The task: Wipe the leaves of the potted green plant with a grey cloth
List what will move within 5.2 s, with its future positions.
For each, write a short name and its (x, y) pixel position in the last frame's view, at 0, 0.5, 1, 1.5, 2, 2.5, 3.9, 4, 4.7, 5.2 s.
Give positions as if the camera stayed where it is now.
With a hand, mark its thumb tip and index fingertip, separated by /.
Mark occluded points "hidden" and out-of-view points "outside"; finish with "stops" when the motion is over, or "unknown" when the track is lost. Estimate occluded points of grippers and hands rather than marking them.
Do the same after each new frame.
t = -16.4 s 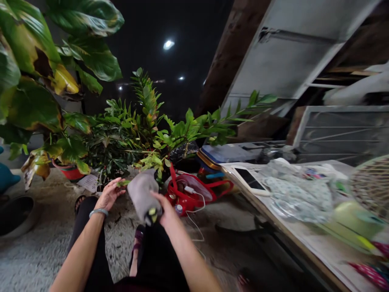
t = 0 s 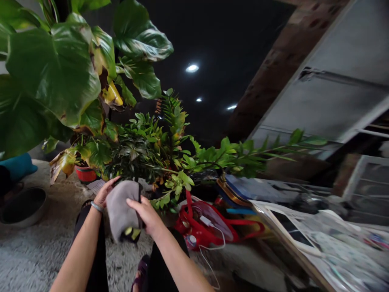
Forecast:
grey cloth with yellow underside: (124, 210) (133, 212) (232, 212) (245, 212) (229, 235) (159, 273) (136, 144) (138, 140) (141, 178) (143, 159)
left hand: (114, 181)/(120, 178) (122, 184)/(123, 183) (145, 197)/(151, 200) (139, 191)/(148, 192) (139, 194)/(147, 194) (140, 195)/(140, 190) (146, 148)/(134, 136) (147, 143)/(136, 131) (148, 173)/(142, 166) (144, 159)/(140, 156)
right hand: (127, 197)/(127, 194) (135, 203)/(135, 199) (239, 211)/(233, 216) (256, 213)/(245, 213) (242, 230)/(239, 232) (164, 272)/(158, 261) (149, 176)/(146, 178) (148, 175)/(145, 176) (151, 179)/(154, 184) (151, 181)/(154, 185)

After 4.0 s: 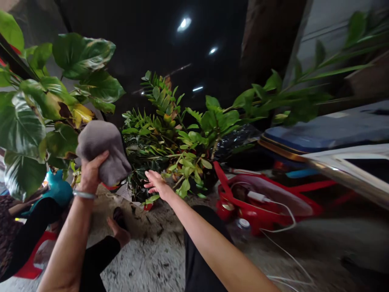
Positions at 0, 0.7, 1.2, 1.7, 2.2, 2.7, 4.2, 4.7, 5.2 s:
grey cloth with yellow underside: (103, 152) (130, 179) (126, 162) (137, 153) (125, 156) hidden (110, 152) (126, 164) (143, 177)
left hand: (109, 151)/(102, 144) (132, 173)/(131, 167) (125, 162)/(125, 160) (138, 155)/(136, 150) (126, 160)/(124, 154) unknown
right hand: (144, 173)/(145, 175) (148, 176)/(154, 179) (151, 178)/(155, 180) (152, 179)/(156, 181) (151, 177)/(154, 178) (150, 180)/(153, 181) (147, 185)/(152, 185) (150, 182)/(155, 184) unknown

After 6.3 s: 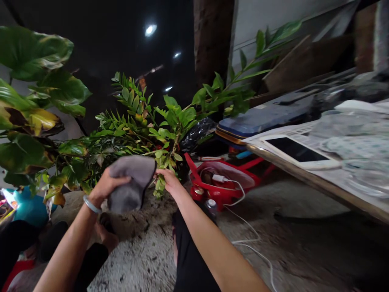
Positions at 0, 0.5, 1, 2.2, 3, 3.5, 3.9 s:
grey cloth with yellow underside: (131, 182) (141, 198) (133, 205) (94, 192) (93, 204) (86, 205) (85, 164)
left hand: (134, 181)/(132, 171) (140, 193)/(142, 182) (136, 200)/(138, 188) (94, 189)/(94, 178) (95, 195)/(92, 189) (90, 196)/(85, 192) (86, 170)/(81, 163)

